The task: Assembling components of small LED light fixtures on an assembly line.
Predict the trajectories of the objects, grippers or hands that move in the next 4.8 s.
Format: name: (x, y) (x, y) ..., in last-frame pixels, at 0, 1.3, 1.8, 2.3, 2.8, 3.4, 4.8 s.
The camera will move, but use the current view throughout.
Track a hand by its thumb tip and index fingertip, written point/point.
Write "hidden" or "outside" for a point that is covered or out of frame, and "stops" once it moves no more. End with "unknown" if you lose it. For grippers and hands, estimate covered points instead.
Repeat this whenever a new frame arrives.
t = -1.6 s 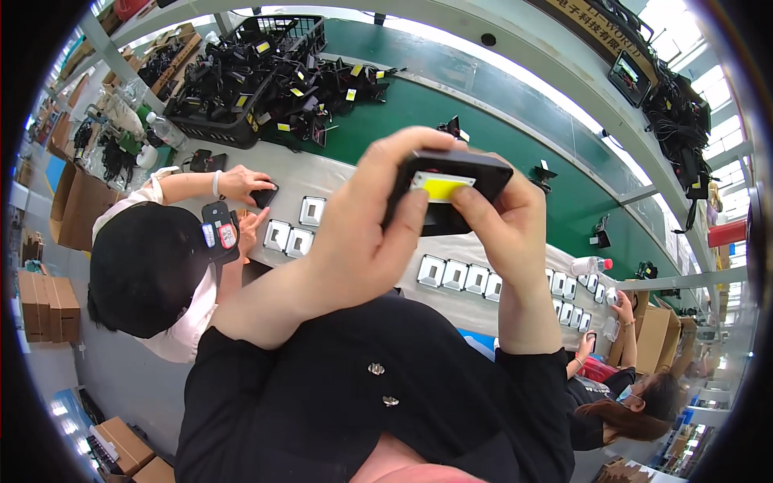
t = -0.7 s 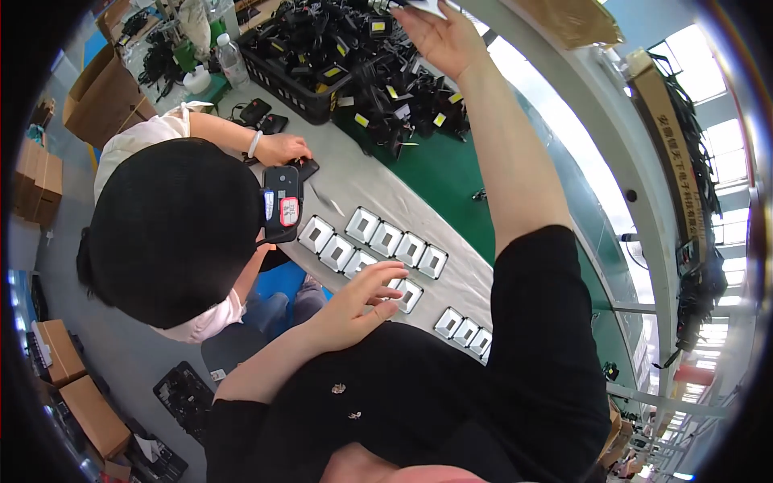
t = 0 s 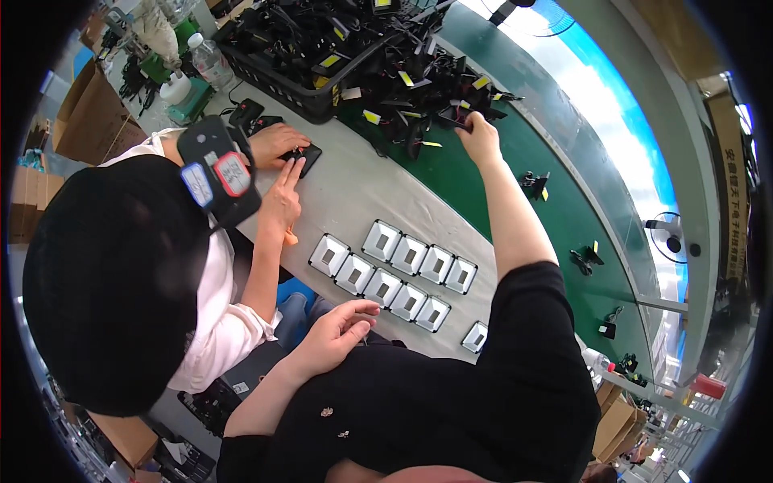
black LED lamp housing with cord: (455, 117) (595, 375) (594, 389) (593, 413) (579, 412) (582, 371) hidden
left hand: (368, 327)/(377, 307) (590, 373)/(599, 329) (598, 378)/(617, 346) (562, 433)/(617, 377) (559, 415)/(602, 377) (564, 376)/(599, 360) (334, 255)/(341, 240)
right hand: (457, 130)/(466, 124) (598, 399)/(614, 399) (589, 408)/(607, 414) (577, 415)/(600, 426) (560, 439)/(581, 414) (572, 362)/(584, 339) (419, 150)/(429, 148)

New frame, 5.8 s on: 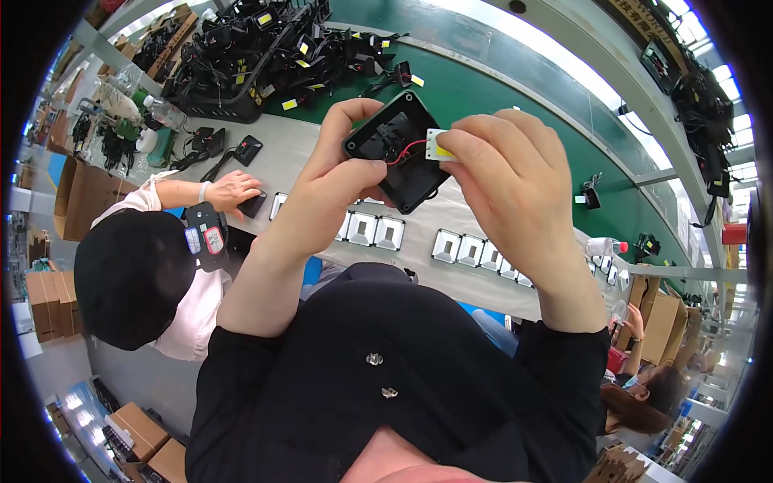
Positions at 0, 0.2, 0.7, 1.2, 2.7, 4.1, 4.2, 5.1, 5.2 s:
black LED lamp housing with cord: (399, 151) (414, 155) (443, 190) (447, 233) (497, 237) hidden hidden hidden hidden
black LED lamp housing with cord: (513, 121) (513, 121) (513, 121) (513, 121) (513, 121) (493, 115) (497, 118) (547, 325) (551, 340)
left hand: (383, 157)/(382, 109) (399, 158)/(395, 109) (438, 169)/(444, 154) (444, 127)/(454, 203) (460, 238)/(495, 191) (326, 235)/(327, 221) (335, 234)/(337, 221) (455, 205)/(472, 171) (456, 223)/(474, 179)
right hand: (471, 166)/(460, 145) (487, 188)/(483, 173) (509, 215)/(497, 205) (467, 249)/(446, 235) (492, 230)/(486, 186) (490, 116)/(498, 102) (499, 125)/(504, 109) (507, 221)/(504, 212) (518, 239)/(520, 224)

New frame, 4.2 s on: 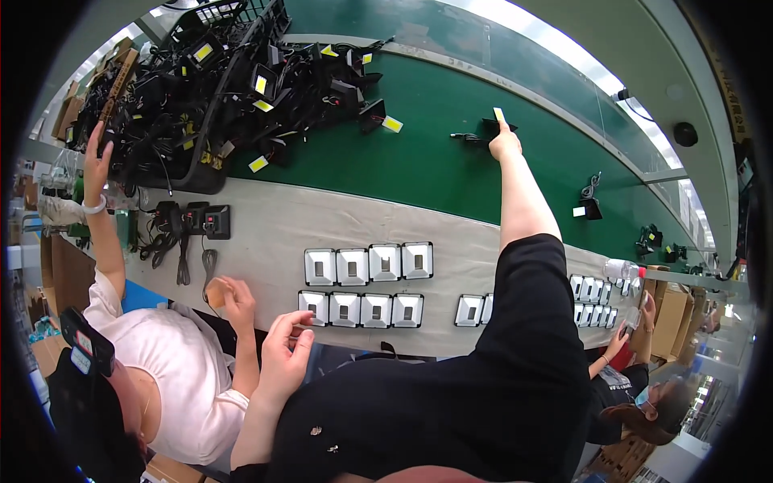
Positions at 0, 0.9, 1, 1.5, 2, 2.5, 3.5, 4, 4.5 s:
black LED lamp housing with cord: (498, 129) (430, 262) (426, 255) (416, 229) (425, 254) (450, 285) (466, 314) (412, 232) hidden
left hand: (308, 332)/(308, 315) (466, 423)/(503, 286) (470, 453)/(512, 318) (533, 473)/(514, 366) (516, 453)/(541, 394) outside/(588, 454) outside (399, 386)/(385, 334) (324, 371)/(329, 344)
right hand: (498, 136)/(501, 116) (565, 338)/(566, 344) (588, 384)/(599, 372) (514, 432)/(535, 433) (562, 428)/(580, 448) (543, 472)/outside (555, 449)/(586, 398) (405, 264)/(400, 254) (294, 168)/(302, 142)

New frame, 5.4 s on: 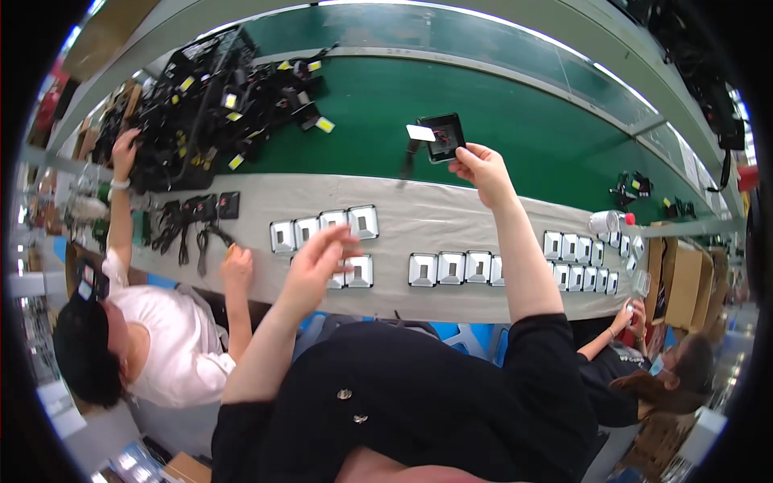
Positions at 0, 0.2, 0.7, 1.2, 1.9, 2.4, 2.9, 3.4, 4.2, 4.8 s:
black LED lamp housing with cord: (443, 136) (370, 161) (283, 232) (278, 229) (272, 228) (266, 242) (247, 262) (250, 278) (234, 222) (314, 246)
left hand: (336, 246)/(345, 225) (300, 188)/(311, 150) (268, 267)/(250, 188) (257, 284)/(229, 207) (253, 283)/(217, 213) (237, 258)/(222, 221) (227, 358)/(184, 244) (236, 373)/(184, 259) (189, 258)/(172, 201) (268, 258)/(241, 227)
right hand: (460, 148)/(454, 147) (396, 177)/(382, 172) (257, 285)/(194, 253) (347, 286)/(312, 274) (331, 294)/(315, 268) (292, 309)/(255, 309) (257, 323)/(214, 325) (261, 336)/(215, 338) (256, 263)/(230, 182) (301, 246)/(299, 209)

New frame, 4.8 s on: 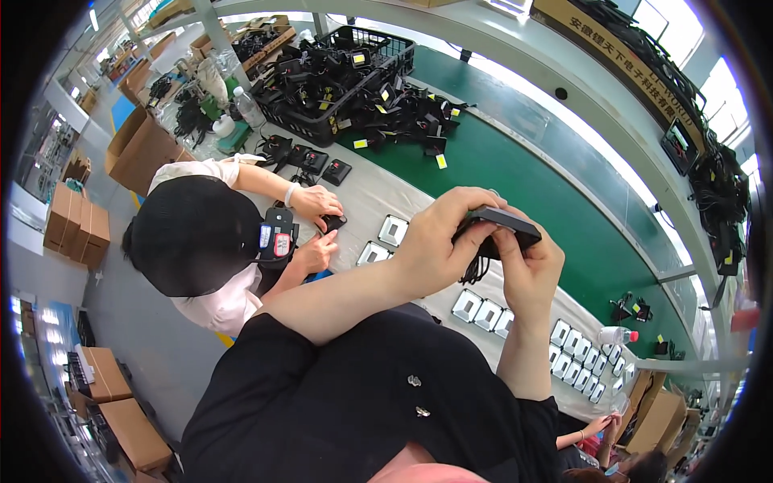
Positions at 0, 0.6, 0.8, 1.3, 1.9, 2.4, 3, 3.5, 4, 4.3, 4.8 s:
black LED lamp housing with cord: (498, 232) (487, 224) (479, 239) (478, 239) (509, 249) (498, 263) (502, 275) (359, 56) stops
black LED lamp housing with cord: (434, 146) (434, 146) (434, 146) (434, 146) (434, 146) (434, 146) (434, 146) (434, 146) (432, 138) (433, 124) (484, 209)
left hand: (488, 224)/(491, 201) (501, 232)/(506, 203) (516, 266)/(516, 228) (518, 281)/(512, 252) (523, 261)/(530, 236) (533, 297)/(539, 251) (463, 294)/(469, 235) (356, 251)/(362, 239) (352, 232)/(359, 226) (373, 156)/(383, 147) (463, 166)/(483, 181)
right hand: (496, 228)/(499, 210) (518, 231)/(510, 219) (510, 248)/(512, 234) (516, 269)/(525, 247) (536, 257)/(544, 231) (524, 268)/(529, 252) (510, 259)/(501, 257) (394, 53)/(391, 55) (446, 142)/(447, 140) (447, 137)/(448, 129) (496, 218)/(495, 169)

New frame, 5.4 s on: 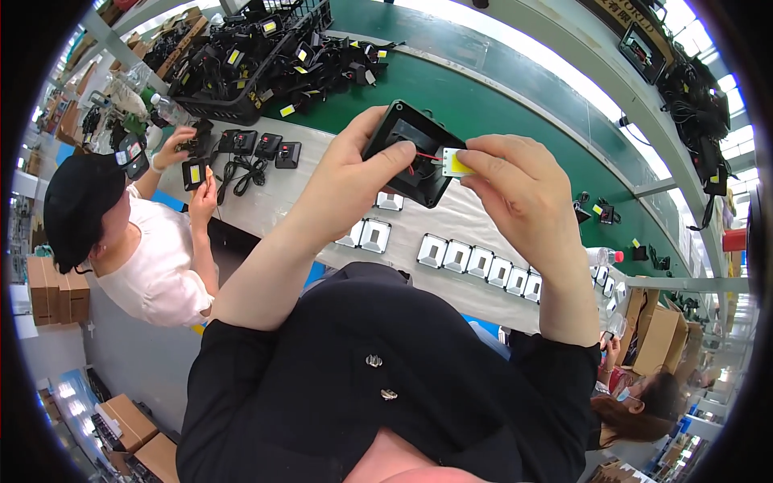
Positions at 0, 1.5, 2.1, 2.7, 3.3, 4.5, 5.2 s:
black LED lamp housing with cord: (413, 153) (397, 130) (392, 138) (398, 152) (431, 172) hidden hidden
black LED lamp housing with cord: hidden hidden hidden hidden hidden (366, 56) (387, 72)
left hand: (411, 148)/(411, 116) (403, 153)/(401, 90) (398, 190)/(405, 94) (396, 180)/(407, 104) (398, 169)/(402, 109) (304, 253)/(317, 244) (322, 206)/(338, 192)
right hand: (471, 185)/(471, 159) (440, 168)/(436, 143) (420, 186)/(405, 152) (423, 183)/(404, 153) (430, 179)/(428, 146) (361, 64)/(371, 46) (401, 95)/(398, 87)

